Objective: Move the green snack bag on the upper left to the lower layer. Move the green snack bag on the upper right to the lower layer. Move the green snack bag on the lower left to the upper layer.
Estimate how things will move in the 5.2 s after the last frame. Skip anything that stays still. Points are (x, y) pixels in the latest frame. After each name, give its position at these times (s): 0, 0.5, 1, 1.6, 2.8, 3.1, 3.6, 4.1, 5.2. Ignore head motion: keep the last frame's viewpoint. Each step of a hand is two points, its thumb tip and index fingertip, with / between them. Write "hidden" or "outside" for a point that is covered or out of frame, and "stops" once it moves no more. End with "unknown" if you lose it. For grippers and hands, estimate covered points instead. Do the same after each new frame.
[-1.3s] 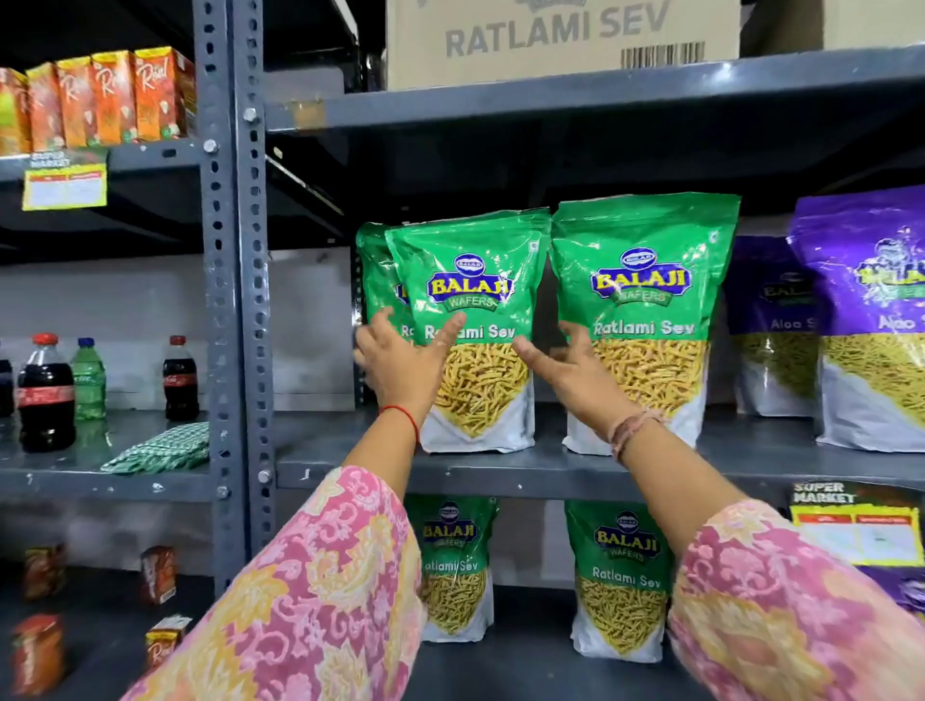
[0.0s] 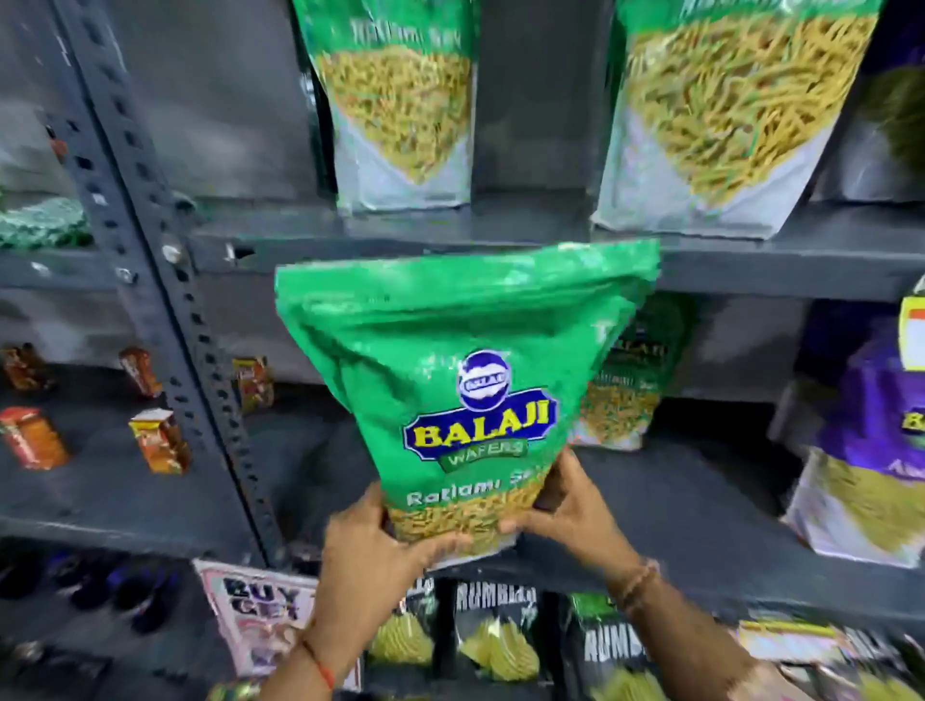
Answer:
green Balaji Ratlami Sev bag: (730, 94) (730, 94) (730, 94) (730, 9) (618, 413) stops
green Balaji Ratlami Sev bag: (397, 90) (397, 90) (397, 90) (397, 90) (397, 90) (397, 90) (388, 1) (384, 12) outside
left hand: (493, 546)/(428, 503) (463, 483)/(443, 451) (529, 344)/(507, 324) (701, 143)/(673, 124) (601, 493)/(570, 452) (600, 461)/(584, 453) (403, 96)/(310, 53) (380, 162)/(370, 132) (299, 75)/(243, 56)
right hand: (495, 532)/(509, 453) (485, 479)/(495, 429) (591, 358)/(663, 302) (732, 156)/(794, 103) (611, 501)/(649, 453) (620, 456)/(689, 419) (454, 98)/(517, 63) (426, 149)/(433, 120) (432, 120)/(505, 63)

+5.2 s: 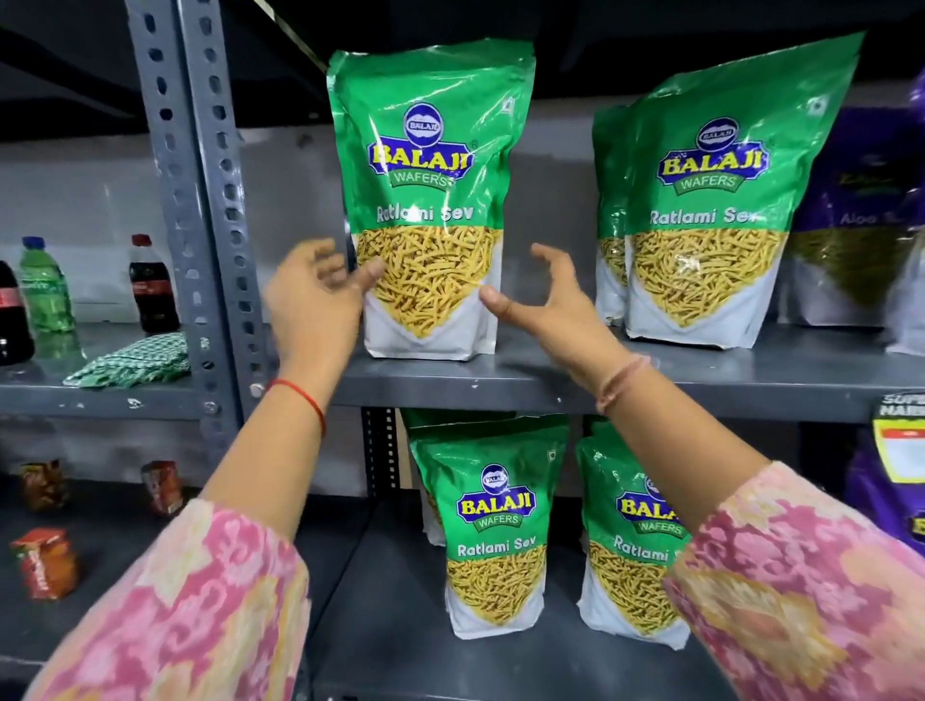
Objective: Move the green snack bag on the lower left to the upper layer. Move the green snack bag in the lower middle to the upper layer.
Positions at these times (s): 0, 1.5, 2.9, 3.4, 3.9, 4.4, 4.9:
green Balaji Ratlami Sev bag: (494, 523) (494, 523) (445, 514) (431, 530) stops
green Balaji Ratlami Sev bag: (636, 535) (636, 535) (636, 535) (636, 535) (636, 535) (673, 513) (688, 549)
left hand: (381, 262)/(336, 247) (677, 320)/(630, 260) (418, 623)/(412, 581) (406, 644)/(399, 603) (586, 655)/(548, 606) (635, 638)/(608, 590) (657, 688)/(623, 641)
right hand: (481, 292)/(530, 246) (727, 312)/(734, 287) (456, 627)/(481, 583) (440, 642)/(475, 592) (631, 621)/(719, 604) (671, 634)/(681, 585) (694, 680)/(701, 614)

